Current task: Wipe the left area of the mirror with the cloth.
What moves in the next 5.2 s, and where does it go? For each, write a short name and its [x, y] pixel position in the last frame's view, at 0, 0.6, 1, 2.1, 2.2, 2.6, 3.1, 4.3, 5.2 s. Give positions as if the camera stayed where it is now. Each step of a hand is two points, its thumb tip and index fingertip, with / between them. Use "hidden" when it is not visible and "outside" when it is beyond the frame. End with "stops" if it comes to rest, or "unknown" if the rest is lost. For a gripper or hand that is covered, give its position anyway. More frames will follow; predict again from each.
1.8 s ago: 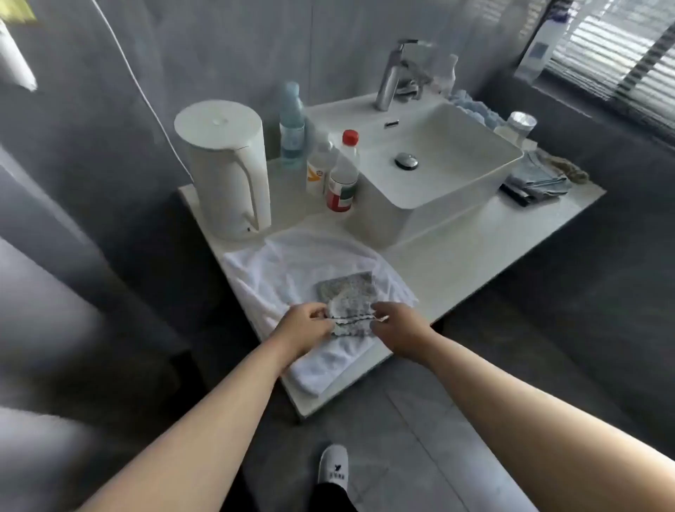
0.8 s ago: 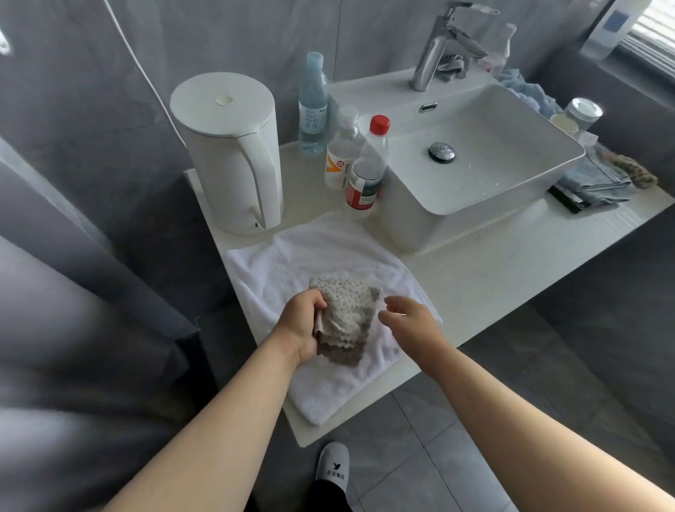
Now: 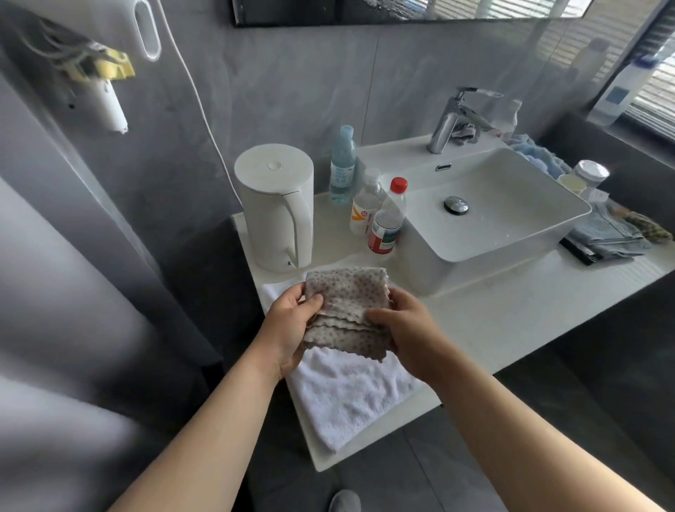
small grey dotted cloth: [346, 311] [350, 275] [348, 256] [224, 75] [211, 38] outside outside outside outside
left hand: [323, 298]/[330, 288] [308, 252]/[313, 261] [327, 247]/[316, 201] [220, 79]/[201, 45] [198, 48]/[178, 10] outside outside unknown
right hand: [366, 314]/[364, 297] [381, 274]/[389, 262] [356, 247]/[366, 256] [242, 83]/[238, 111] [218, 30]/[225, 76] outside outside outside outside

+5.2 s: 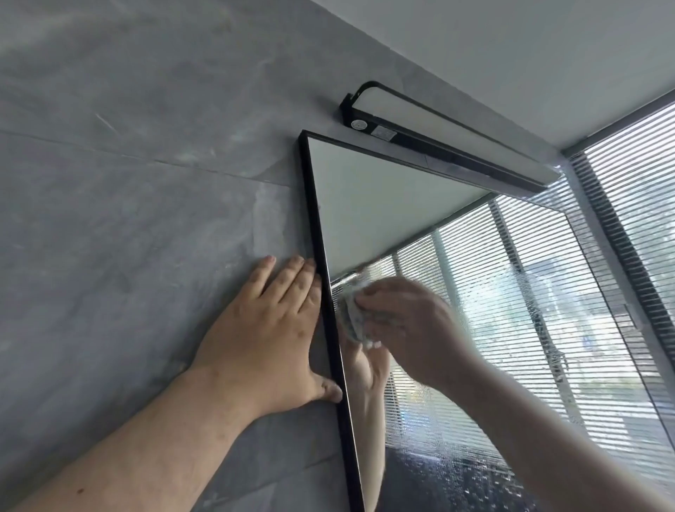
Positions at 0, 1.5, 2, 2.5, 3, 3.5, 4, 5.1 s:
small grey dotted cloth: [353, 311] [346, 274] [337, 247] [324, 178] [328, 197] [352, 315] [357, 249] [367, 387]
left hand: [356, 387]/[321, 262] [331, 311]/[302, 192] [332, 298]/[310, 202] [334, 294]/[310, 198] [334, 294]/[308, 199] [335, 293]/[308, 201] [333, 295]/[307, 205] [341, 336]/[313, 237]
right hand: [371, 325]/[354, 303] [357, 284]/[339, 259] [348, 251]/[330, 230] [329, 171]/[317, 154] [334, 192]/[321, 175] [365, 322]/[347, 300] [367, 256]/[353, 235] [373, 411]/[358, 381]

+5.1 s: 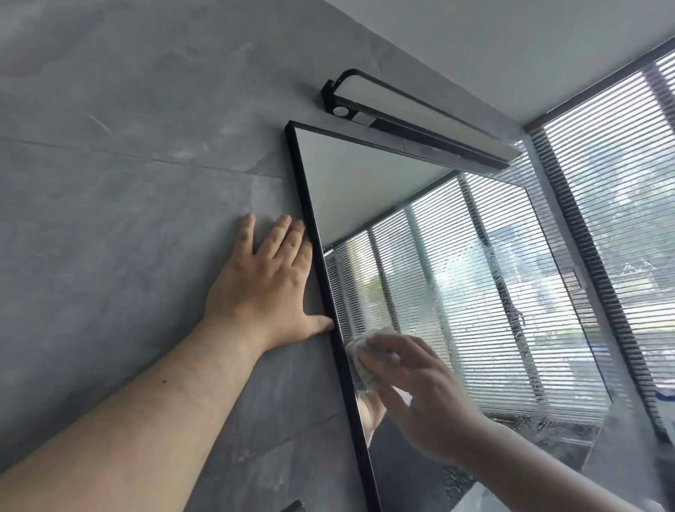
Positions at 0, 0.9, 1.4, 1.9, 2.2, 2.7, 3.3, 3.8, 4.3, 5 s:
small grey dotted cloth: [364, 357] [366, 386] [346, 308] [390, 470] [426, 394] [391, 408] [374, 420] [425, 349] [428, 481] [406, 500]
left hand: [339, 316]/[307, 227] [351, 354]/[310, 253] [355, 365]/[315, 267] [363, 405]/[315, 291] [364, 405]/[317, 298] [363, 402]/[318, 297] [360, 405]/[314, 304] [364, 418]/[317, 305] [368, 421]/[322, 305] [367, 426]/[321, 312]
right hand: [371, 376]/[356, 352] [377, 404]/[364, 374] [356, 318]/[343, 293] [405, 489]/[392, 456] [432, 396]/[427, 371] [399, 416]/[392, 383] [381, 435]/[375, 398] [431, 348]/[430, 327] [443, 472]/[438, 456] outside/[404, 493]

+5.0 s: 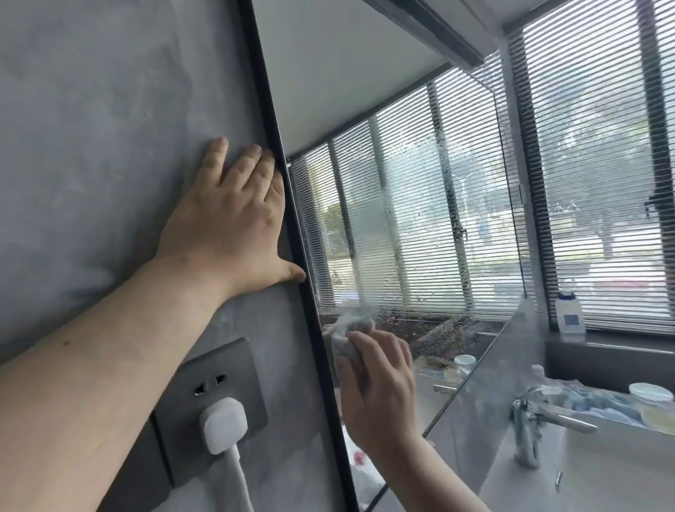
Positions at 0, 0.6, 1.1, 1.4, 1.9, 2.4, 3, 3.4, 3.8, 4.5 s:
small grey dotted cloth: [349, 342] [386, 310] [406, 331] [384, 354] [354, 451] [427, 382] [386, 435] [425, 412] [363, 485] [406, 363]
left hand: [315, 275]/[269, 167] [321, 289]/[277, 171] [323, 293]/[277, 178] [322, 292]/[278, 180] [323, 306]/[279, 196] [324, 308]/[281, 202] [316, 325]/[279, 226] [320, 323]/[282, 222] [315, 320]/[278, 225] [309, 309]/[279, 224]
right hand: [345, 352]/[347, 337] [385, 316]/[389, 292] [405, 329]/[409, 309] [380, 357]/[388, 332] [362, 469]/[356, 439] [422, 375]/[428, 360] [389, 448]/[389, 414] [424, 405]/[430, 385] [362, 509]/[370, 464] [401, 357]/[406, 337]

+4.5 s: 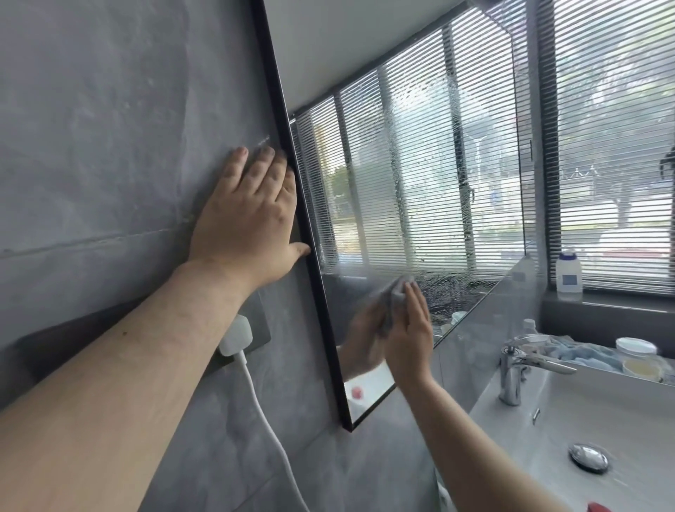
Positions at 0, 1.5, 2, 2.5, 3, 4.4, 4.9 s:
small grey dotted cloth: [399, 303] [339, 317] [417, 288] [383, 304] [387, 281] [347, 300] [388, 270]
right hand: [395, 297]/[401, 280] [346, 340]/[340, 315] [414, 280]/[419, 273] [399, 289]/[397, 276] [397, 273]/[399, 266] [350, 311]/[350, 278] [391, 265]/[398, 239]

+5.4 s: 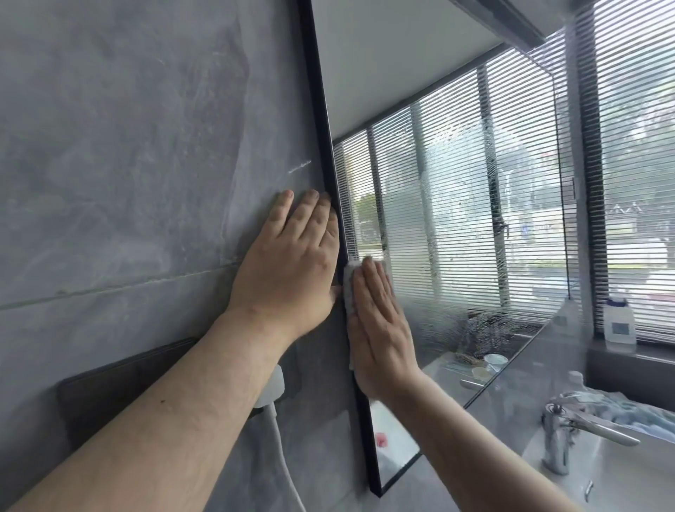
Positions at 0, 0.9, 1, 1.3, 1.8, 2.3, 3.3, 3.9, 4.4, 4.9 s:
small grey dotted cloth: [351, 296] [400, 270] [373, 264] [369, 298] [347, 229] [370, 297] [413, 226] [343, 152] [358, 205] [336, 135]
left hand: [342, 277]/[326, 202] [351, 287]/[327, 206] [349, 286]/[325, 206] [349, 288]/[326, 209] [337, 287]/[315, 210] [342, 300]/[313, 214] [351, 282]/[313, 189] [346, 297]/[314, 199] [344, 286]/[310, 198] [312, 192]/[290, 97]
right hand: [356, 303]/[357, 267] [408, 262]/[416, 234] [379, 258]/[385, 225] [375, 310]/[376, 274] [354, 245]/[353, 210] [378, 309]/[371, 272] [419, 231]/[419, 204] [352, 161]/[345, 123] [367, 210]/[361, 174] [349, 150]/[337, 114]

